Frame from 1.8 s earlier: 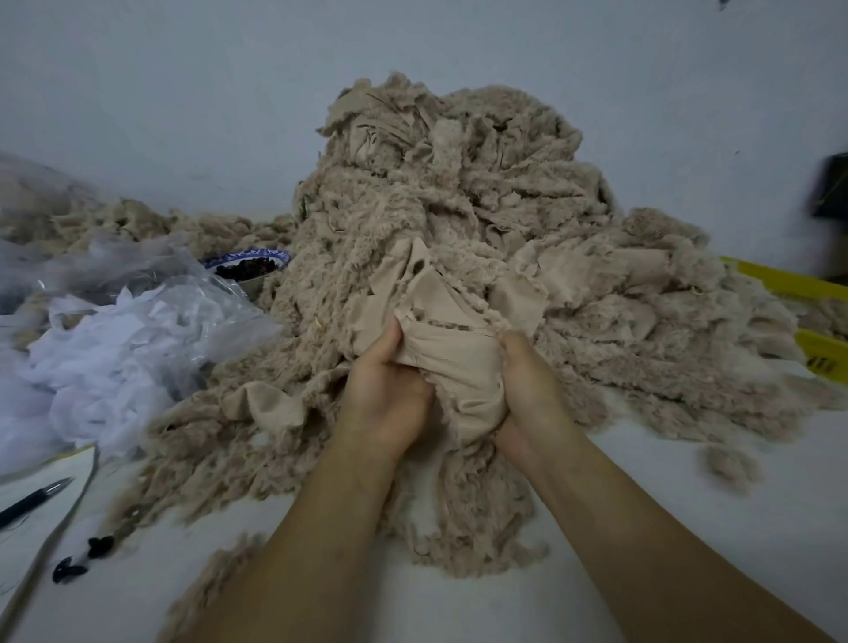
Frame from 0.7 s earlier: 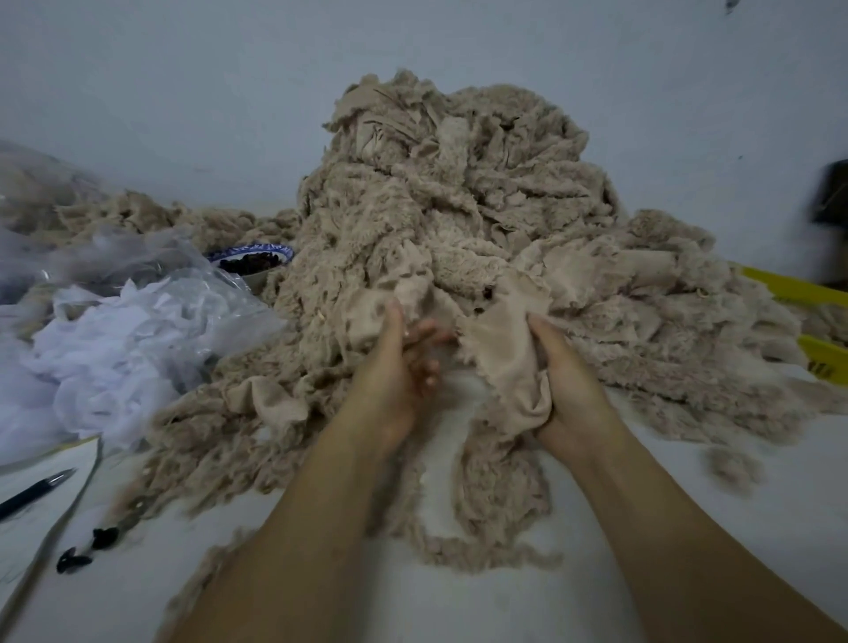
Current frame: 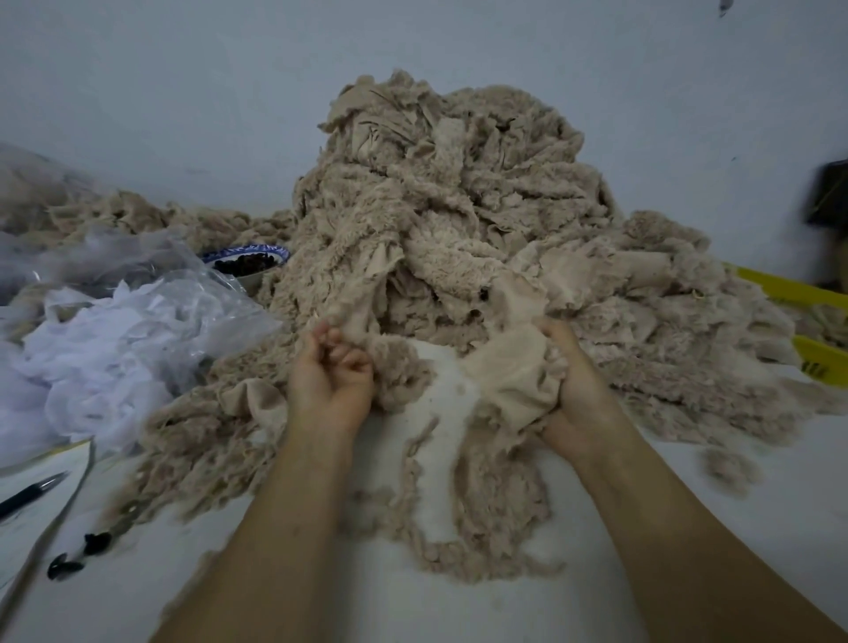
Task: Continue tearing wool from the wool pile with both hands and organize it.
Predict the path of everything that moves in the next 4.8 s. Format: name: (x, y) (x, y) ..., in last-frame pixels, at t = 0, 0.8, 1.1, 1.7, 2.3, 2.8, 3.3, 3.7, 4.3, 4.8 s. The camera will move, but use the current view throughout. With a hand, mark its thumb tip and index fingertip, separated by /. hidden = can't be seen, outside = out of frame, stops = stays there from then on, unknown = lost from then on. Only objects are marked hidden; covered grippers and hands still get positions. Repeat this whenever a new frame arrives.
beige plush fabric piece: (510, 391) (527, 364) (488, 342) (473, 372) (492, 344) (607, 329) (588, 266) (612, 260) hidden hidden
small heap of beige plush pieces: (662, 325) (662, 325) (662, 325) (662, 325) (662, 325) (662, 325) (662, 325) (662, 325) (738, 287) (776, 283)
thin beige fabric scrap strip: (444, 557) (444, 557) (444, 557) (444, 557) (444, 557) (444, 557) (444, 557) (476, 559) (506, 423) hidden
left hand: (320, 323)/(335, 319) (508, 423)/(505, 402) (433, 324)/(445, 336) (429, 322)/(447, 321) (501, 380)/(492, 402) (447, 340)/(474, 339) (453, 355)/(440, 371) (443, 340)/(444, 314) (487, 309)/(478, 298) (555, 320)/(550, 324)
right hand: (519, 321)/(506, 343) (597, 298)/(545, 292) (569, 309)/(537, 298) (497, 328)/(477, 328) (526, 313)/(496, 310) (632, 316)/(600, 305) (626, 290)/(575, 290) (498, 327)/(486, 331) (597, 300)/(575, 306) (658, 297)/(665, 301)

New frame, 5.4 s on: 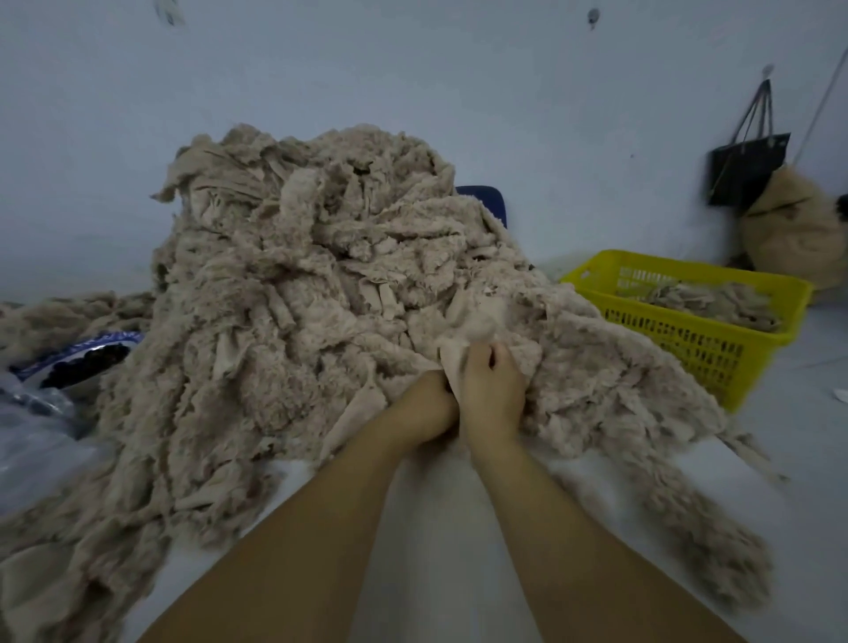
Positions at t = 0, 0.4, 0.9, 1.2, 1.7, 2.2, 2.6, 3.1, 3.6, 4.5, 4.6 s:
small heap of beige plush pieces: (610, 378) (626, 371) (623, 368) (612, 327) (587, 322) hidden hidden hidden hidden hidden hidden
beige plush fabric piece: hidden hidden (382, 353) (420, 345) (444, 326) (415, 335) (312, 463) (291, 469) (214, 463) (478, 371) (493, 409)
left hand: (459, 403)/(464, 412) (428, 383)/(428, 352) (357, 375)/(362, 395) (384, 367)/(389, 379) (416, 350)/(414, 353) (400, 362)/(417, 363) (388, 459)/(401, 490) (262, 432)/(253, 472) (189, 433)/(221, 409) (337, 487)/(316, 490) (326, 492)/(308, 505)
right hand: (482, 345)/(471, 368) (507, 361)/(505, 381) (448, 361)/(439, 379) (505, 300)/(503, 318) (500, 302)/(509, 299) (424, 352)/(414, 372) (377, 423)/(357, 431) (497, 393)/(479, 379) (460, 382)/(456, 386) (425, 382)/(420, 396) (378, 417)/(372, 427)

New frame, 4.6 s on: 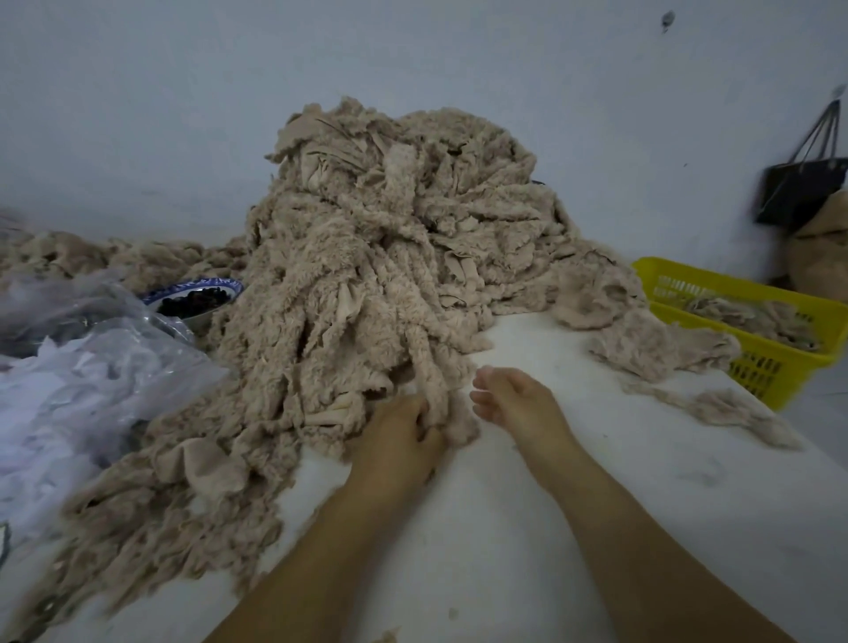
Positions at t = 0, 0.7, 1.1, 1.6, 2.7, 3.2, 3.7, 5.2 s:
beige plush fabric piece: (431, 414) (388, 418) (459, 423) (610, 318) (597, 331) (597, 331) hidden hidden
beige plush fabric piece: hidden hidden hidden (443, 373) (447, 397) (639, 320) stops
beige plush fabric piece: hidden hidden hidden hidden hidden (434, 349) (473, 356) (483, 414)
left hand: (432, 427)/(421, 434) (369, 350)/(405, 353) (453, 392)/(458, 389) (439, 368)/(428, 365) (421, 368)/(432, 369) (435, 377)/(440, 377) (501, 400)/(497, 436) (468, 367)/(455, 358)
right hand: (482, 368)/(474, 378) (380, 504)/(407, 519) (470, 369)/(455, 396) (550, 345)/(529, 352) (427, 416)/(424, 419) (497, 368)/(481, 373) (477, 348)/(481, 394) (505, 360)/(483, 362)

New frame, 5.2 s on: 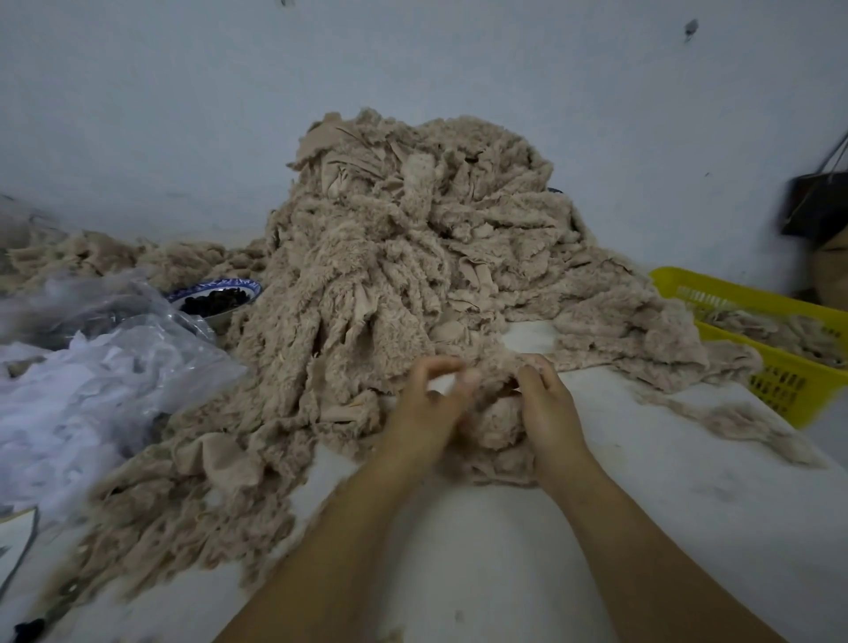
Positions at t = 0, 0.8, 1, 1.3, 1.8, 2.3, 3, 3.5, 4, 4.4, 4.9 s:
beige plush fabric piece: (493, 418) (598, 296) (638, 341) stops
long beige plush fabric piece: hidden (394, 327) (411, 329) (524, 422) (526, 379) (583, 390) stops
beige plush fabric piece: hidden hidden hidden hidden hidden (413, 365) (458, 443) (394, 371) (460, 432) (468, 427) (431, 387)
left hand: (479, 371)/(467, 362) (410, 339)/(390, 339) (415, 344)/(402, 350) (550, 464)/(541, 493) (412, 366)/(416, 389) (439, 373)/(442, 393) (458, 370)/(462, 397) (336, 335)/(367, 336) (461, 397)/(483, 406) (431, 379)/(454, 397) (373, 354)/(414, 360)
right hand: (516, 366)/(494, 367) (592, 337)/(552, 342) (541, 351)/(507, 365) (490, 361)/(461, 388) (572, 331)/(531, 341) (476, 366)/(443, 398) (453, 398)/(429, 396) (531, 379)/(518, 383) (471, 360)/(441, 380) (535, 338)/(518, 334) (435, 385)/(421, 408)

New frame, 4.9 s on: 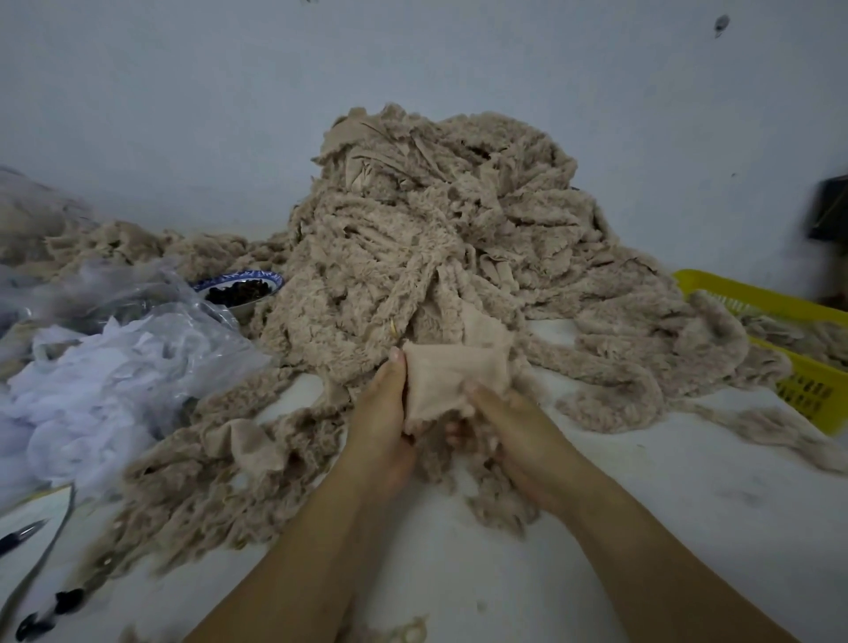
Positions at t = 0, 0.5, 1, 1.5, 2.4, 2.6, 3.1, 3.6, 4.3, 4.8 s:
beige plush fabric piece: (454, 381) (406, 362) (519, 371) (425, 449) (489, 443) (453, 467) (466, 416) (437, 405) (630, 309) (630, 309)
beige plush fabric piece: hidden hidden hidden hidden hidden hidden hidden hidden (502, 438) (516, 455)
left hand: (398, 347)/(438, 354) (345, 339)/(375, 345) (479, 368)/(434, 427) (403, 349)/(423, 369) (486, 397)/(493, 439) (436, 355)/(451, 380) (434, 341)/(446, 372) (361, 333)/(375, 351) (507, 447)/(491, 423) (527, 468)/(538, 490)
right hand: (459, 379)/(444, 402) (544, 327)/(532, 395) (576, 345)/(530, 342) (424, 437)/(418, 482) (493, 361)/(479, 382) (422, 434)/(452, 455) (472, 367)/(473, 376) (460, 398)/(453, 413) (553, 352)/(542, 363) (499, 362)/(496, 395)

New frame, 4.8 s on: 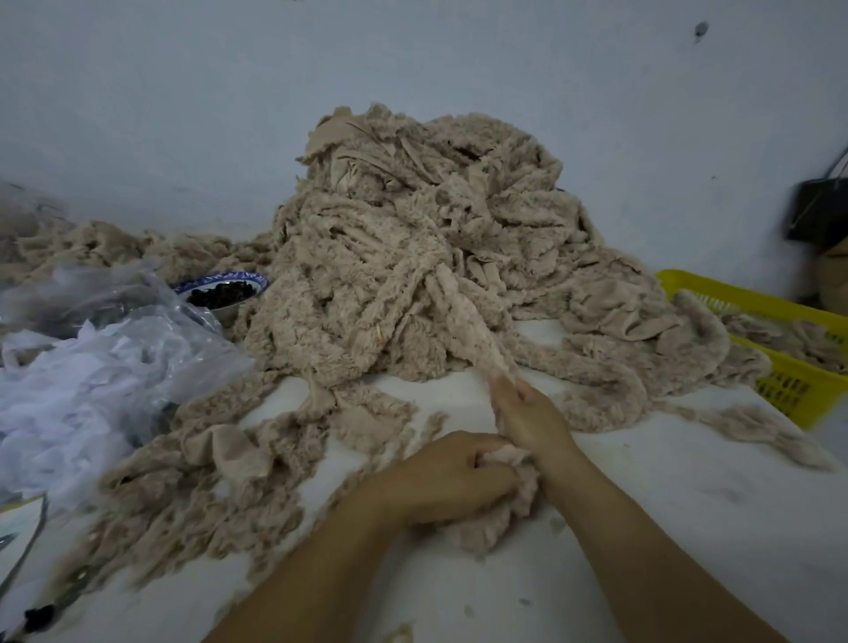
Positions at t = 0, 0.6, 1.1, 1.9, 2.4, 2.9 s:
beige plush fabric piece: (504, 457) (467, 469) (474, 476) (495, 473) (495, 425) (516, 442)
left hand: (514, 471)/(525, 492) (456, 374)/(468, 409) (456, 386)/(458, 412) (405, 357)/(403, 349) (344, 355)/(351, 363) (435, 370)/(450, 387)
right hand: (486, 364)/(483, 397) (486, 356)/(438, 396) (494, 355)/(499, 396) (466, 378)/(456, 398) (510, 347)/(488, 365) (502, 348)/(489, 374)

